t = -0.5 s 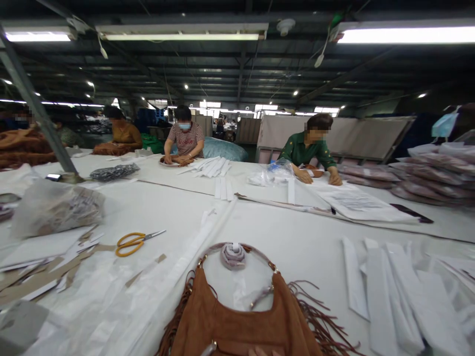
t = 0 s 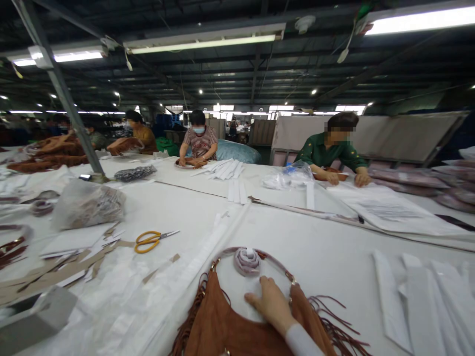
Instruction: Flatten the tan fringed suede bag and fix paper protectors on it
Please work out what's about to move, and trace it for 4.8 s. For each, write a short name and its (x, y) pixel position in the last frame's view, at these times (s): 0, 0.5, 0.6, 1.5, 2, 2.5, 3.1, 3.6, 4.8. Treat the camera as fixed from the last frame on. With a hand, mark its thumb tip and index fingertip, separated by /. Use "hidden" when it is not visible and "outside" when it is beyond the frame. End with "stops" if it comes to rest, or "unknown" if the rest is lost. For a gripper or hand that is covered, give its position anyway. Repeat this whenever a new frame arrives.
translucent white paper strip: (254, 300) (255, 297) (255, 300) (251, 342) outside (258, 293) (248, 283) outside outside
right hand: (252, 290)/(259, 278) (254, 288)/(257, 302) (254, 282)/(258, 296) outside/(251, 348) outside (257, 268)/(257, 273) (247, 256)/(247, 264) outside outside

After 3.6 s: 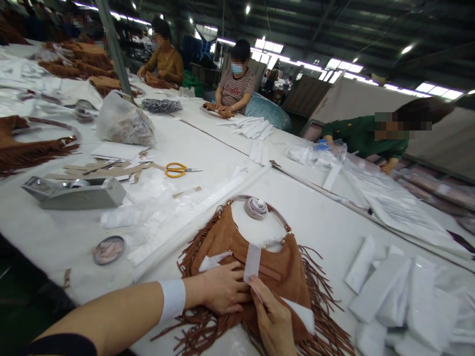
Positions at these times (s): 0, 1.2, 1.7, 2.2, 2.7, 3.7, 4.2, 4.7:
translucent white paper strip: (252, 263) (253, 266) (253, 256) (252, 263) (254, 271) (253, 282) stops
left hand: (244, 311)/(250, 299) (244, 303)/(248, 295) (236, 314)/(246, 304) (236, 312)/(246, 303) (236, 328)/(253, 309) stops
right hand: (256, 294)/(249, 279) (260, 309)/(246, 297) (250, 263)/(250, 248) (247, 261)/(244, 247) (241, 314)/(250, 285) outside/(248, 339) (249, 331)/(242, 328) (250, 334)/(248, 337)

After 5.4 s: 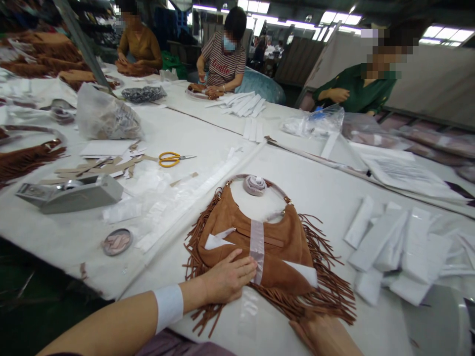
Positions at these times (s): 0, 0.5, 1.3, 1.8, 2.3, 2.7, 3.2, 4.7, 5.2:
left hand: (244, 289)/(258, 273) (244, 291)/(259, 273) (244, 292)/(261, 275) (245, 291)/(261, 275) (246, 290)/(261, 275) (245, 291)/(260, 275) (252, 289)/(260, 278) (254, 272)/(258, 250) (255, 264)/(260, 253)
right hand: (295, 319)/(303, 329) (260, 338)/(255, 319) (259, 319)/(253, 316) (260, 314)/(256, 325) (260, 315)/(258, 324) (267, 327)/(254, 306) (269, 323)/(251, 303) (266, 257)/(260, 259) (261, 249)/(263, 254)

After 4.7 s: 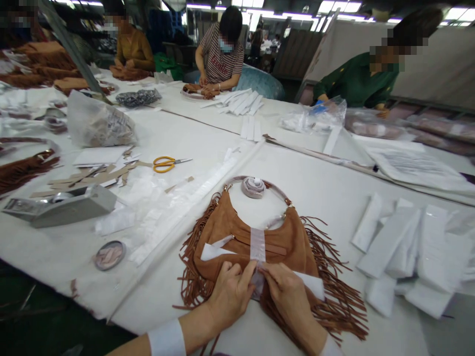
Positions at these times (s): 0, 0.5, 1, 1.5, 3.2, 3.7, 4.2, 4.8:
small piece of clear tape: hidden hidden hidden hidden outside outside outside (256, 251)
left hand: (252, 284)/(255, 260) (253, 275)/(258, 263) (266, 304)/(268, 271) (263, 302)/(262, 269) unknown
right hand: (265, 268)/(258, 270) (260, 257)/(262, 263) (264, 258)/(263, 260) (267, 253)/(270, 249) outside outside outside (264, 254)/(261, 253)

